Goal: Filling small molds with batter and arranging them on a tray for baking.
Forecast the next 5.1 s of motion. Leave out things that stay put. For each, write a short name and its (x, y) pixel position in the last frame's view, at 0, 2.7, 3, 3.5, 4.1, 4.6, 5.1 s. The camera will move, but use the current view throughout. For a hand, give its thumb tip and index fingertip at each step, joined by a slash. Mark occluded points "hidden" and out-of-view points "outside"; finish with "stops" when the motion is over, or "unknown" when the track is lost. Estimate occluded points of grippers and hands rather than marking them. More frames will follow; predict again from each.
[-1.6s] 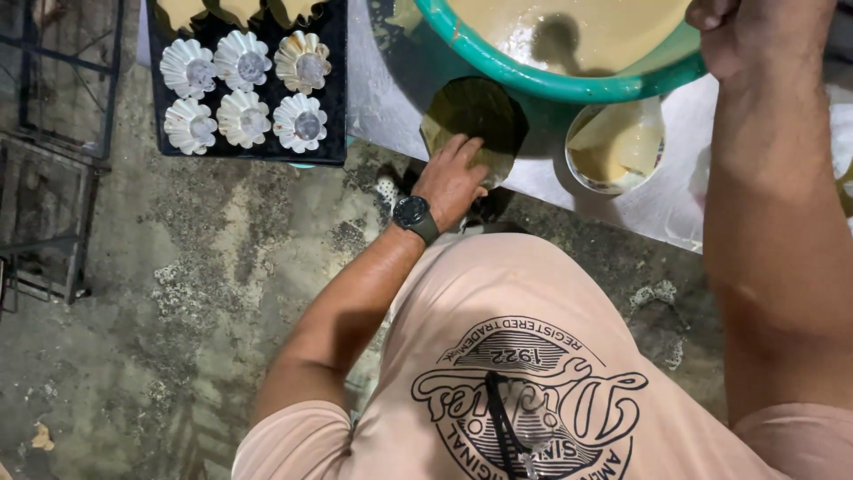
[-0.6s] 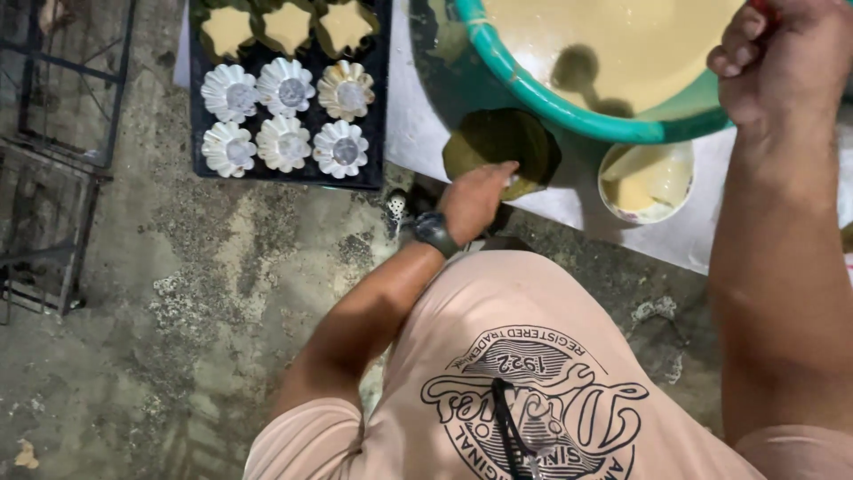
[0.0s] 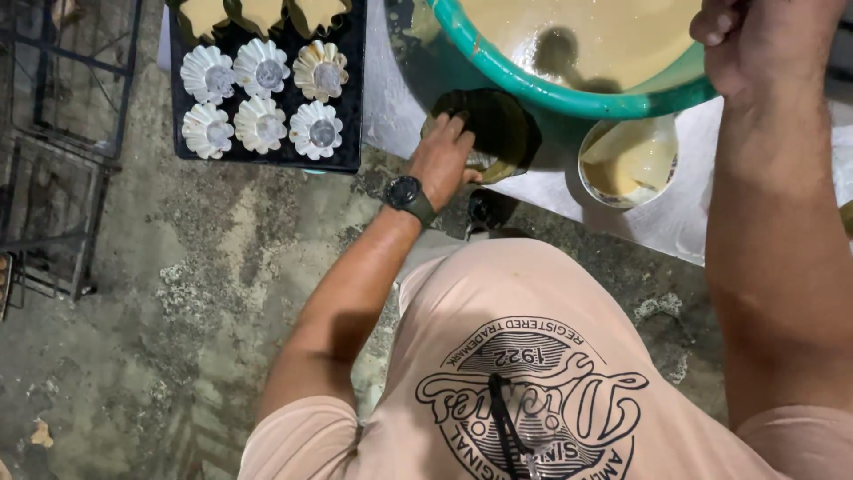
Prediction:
red plastic measuring scoop: hidden hidden outside (537, 42) outside (266, 114) (187, 77)
round banana leaf liner: (477, 133) (255, 134) (252, 129) (253, 108) (255, 127) (240, 141) (230, 121)
left hand: (475, 180)/(469, 142) (290, 157)/(299, 133) (279, 137)/(285, 124) (275, 122)/(273, 109) (316, 150)/(297, 146) (330, 141)/(246, 96) (323, 141)/(231, 98)

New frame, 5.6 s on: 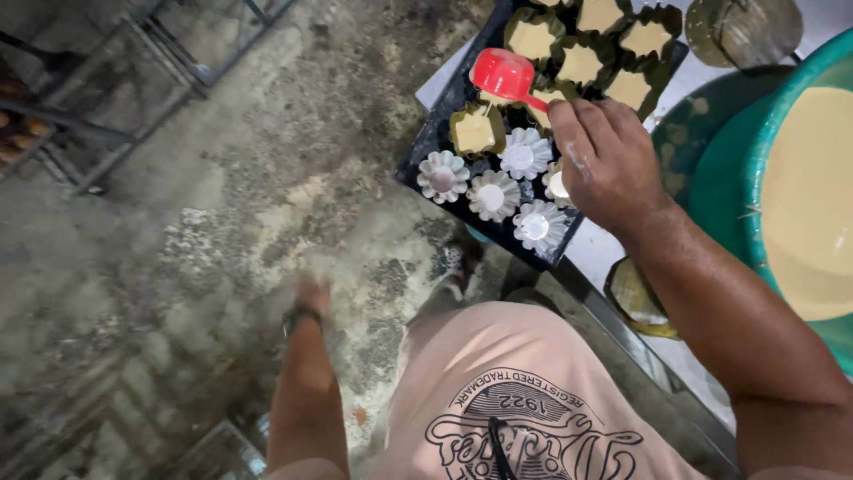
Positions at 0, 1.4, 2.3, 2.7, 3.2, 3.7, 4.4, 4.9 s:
red plastic measuring scoop: (503, 75) hidden outside outside (850, 206) (843, 222) (766, 228) (700, 214)
round banana leaf liner: hidden (611, 262) (631, 278) (537, 163) (518, 166) (520, 170) (507, 170) (502, 170)
left hand: (333, 277)/(305, 271) (593, 304)/(614, 262) (599, 268)/(607, 260) (506, 169)/(512, 150) (522, 213)/(534, 188) (510, 193)/(524, 176) (491, 192)/(507, 184) (494, 187)/(497, 182)

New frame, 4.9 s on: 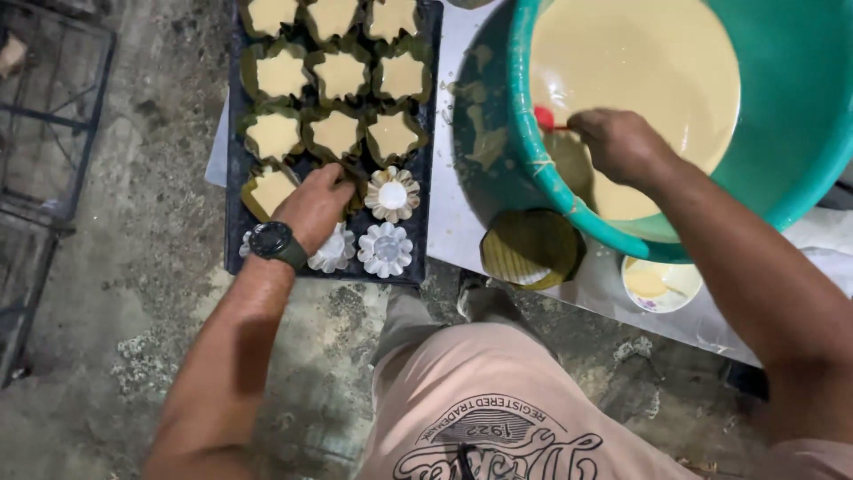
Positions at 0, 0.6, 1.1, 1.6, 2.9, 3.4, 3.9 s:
red plastic measuring scoop: (544, 119) (568, 105) (365, 167) (328, 169) hidden hidden hidden
round banana leaf liner: (333, 184) (342, 182) (353, 181) (353, 187) (323, 174) stops
left hand: (342, 199)/(347, 190) (357, 214)/(339, 200) (376, 207)/(320, 150) (376, 207)/(313, 148) (477, 299)/(458, 265) (526, 269)/(521, 233) (471, 217)/(470, 201)
right hand: (588, 130)/(575, 119) (624, 134)/(609, 136) (417, 183)/(411, 170) (414, 207)/(386, 195) unknown

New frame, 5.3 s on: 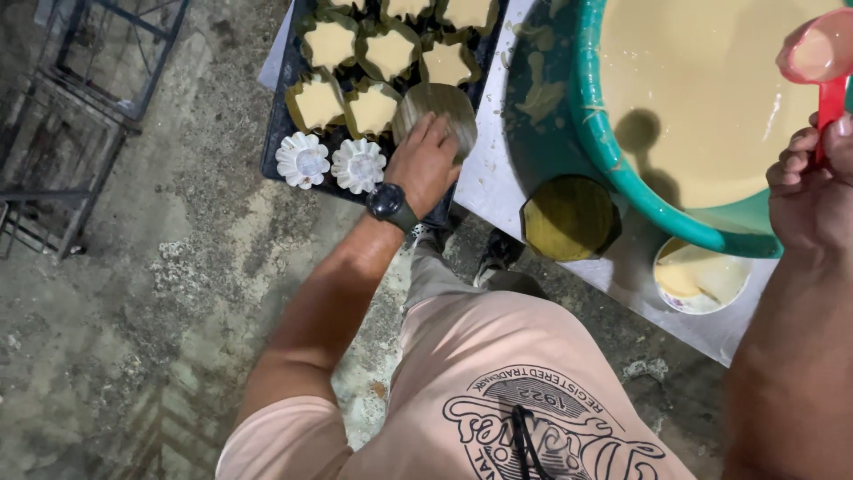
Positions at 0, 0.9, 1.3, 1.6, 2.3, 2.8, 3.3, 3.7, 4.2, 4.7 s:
red plastic measuring scoop: (820, 51) hidden hidden hidden hidden hidden (756, 11) (740, 4) (725, 32) (717, 93)
round banana leaf liner: (436, 120) (610, 217) (615, 223) (616, 227) (614, 226) (558, 167) (418, 109) (418, 100) (429, 101) (425, 105)
left hand: (458, 171)/(449, 136) (546, 252)/(555, 227) (549, 243)/(552, 237) (559, 261)/(561, 235) (554, 248)/(559, 237) (492, 151)/(492, 134) (428, 132)/(441, 114) (454, 138)/(452, 119) (432, 132)/(442, 113) (425, 141)/(441, 127)
right hand: (840, 146)/(818, 151) (805, 146)/(795, 169) unknown

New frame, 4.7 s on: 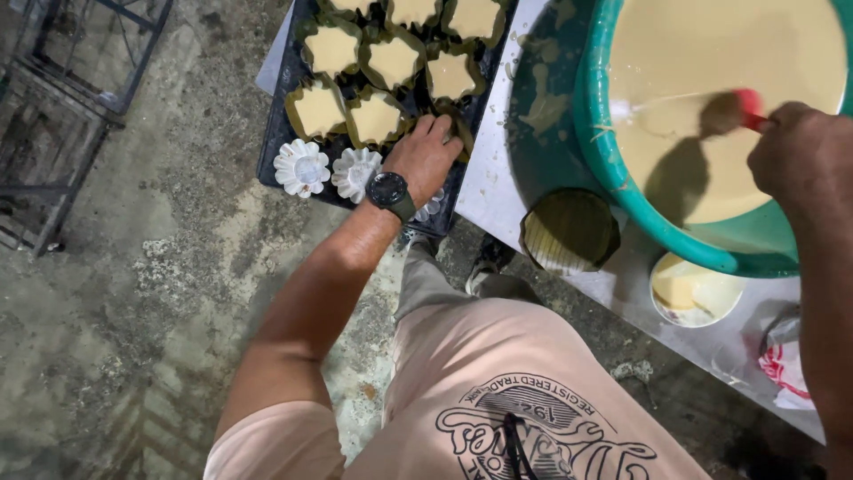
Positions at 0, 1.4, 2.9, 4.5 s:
red plastic measuring scoop: (736, 111) (647, 110) (506, 125) (482, 98)
round banana leaf liner: (443, 133) (448, 142) (451, 163) (451, 163)
left hand: (437, 160)/(453, 145) (453, 175)/(433, 156) (357, 202)/(314, 177) (573, 237)/(578, 223)
right hand: (761, 133)/(770, 140) (708, 140)/(692, 143) (579, 180)/(566, 164) (533, 127)/(510, 101)

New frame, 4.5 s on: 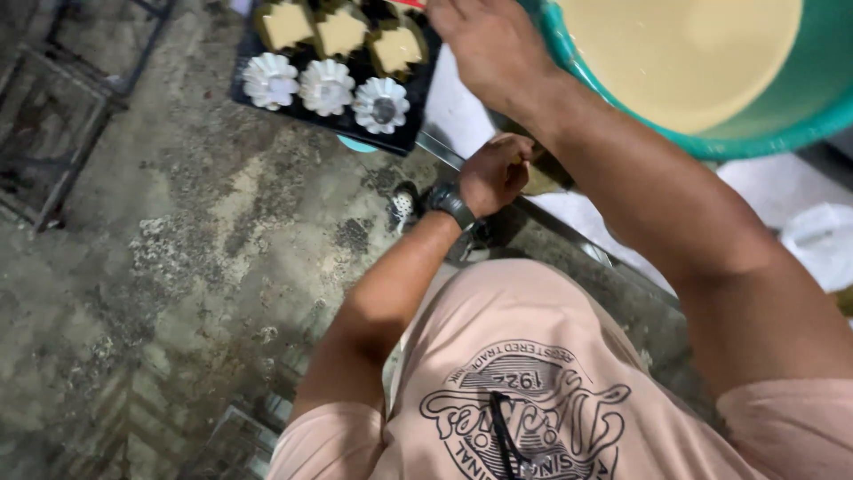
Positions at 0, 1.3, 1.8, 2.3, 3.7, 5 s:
red plastic measuring scoop: (407, 3) outside hidden hidden (533, 26) (201, 87)
round banana leaf liner: (544, 165) (275, 129) (284, 128) (277, 125) (284, 138) (295, 125)
left hand: (522, 173)/(527, 159) (323, 165)/(304, 133) (292, 146)/(297, 126) (286, 145)/(301, 130) (311, 156)/(274, 130) (324, 151)/(242, 98)
right hand: (459, 36)/(433, 7) (666, 64)/(662, 71) unknown

